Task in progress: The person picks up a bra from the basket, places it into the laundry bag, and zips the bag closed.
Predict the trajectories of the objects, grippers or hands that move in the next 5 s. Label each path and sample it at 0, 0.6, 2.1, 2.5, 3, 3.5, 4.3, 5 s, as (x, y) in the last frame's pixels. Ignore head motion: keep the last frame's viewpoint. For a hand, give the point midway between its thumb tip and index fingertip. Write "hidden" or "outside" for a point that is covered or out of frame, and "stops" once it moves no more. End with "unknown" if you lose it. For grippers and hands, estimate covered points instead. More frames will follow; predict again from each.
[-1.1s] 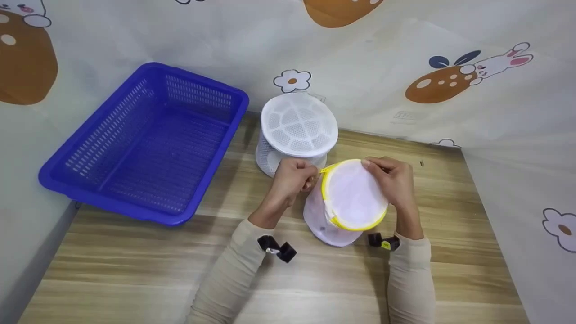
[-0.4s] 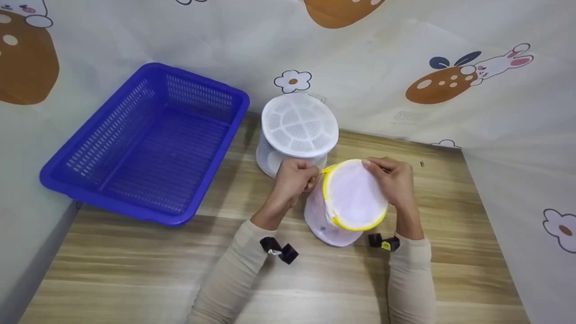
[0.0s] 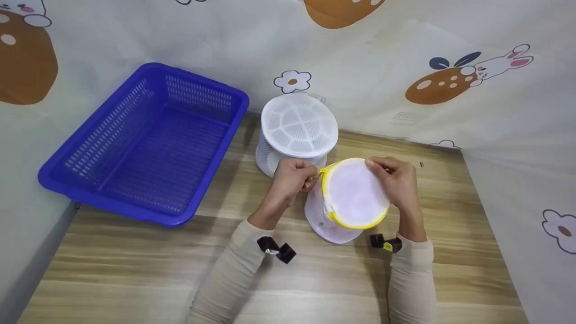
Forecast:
right hand: (365, 164) (350, 170) (353, 169) (355, 168) (357, 165) (360, 164) (364, 163) (367, 161)

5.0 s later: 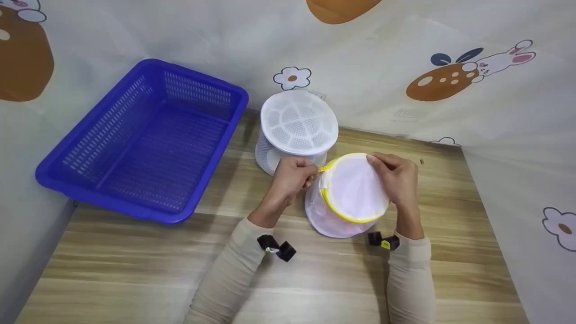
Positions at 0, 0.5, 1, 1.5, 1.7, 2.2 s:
white mesh laundry bag with yellow zipper: (350, 193) (352, 192) (354, 191) (355, 192) (356, 192) (371, 176)
right hand: (367, 159) (371, 157) (374, 156) (376, 161) (378, 163) (400, 156)

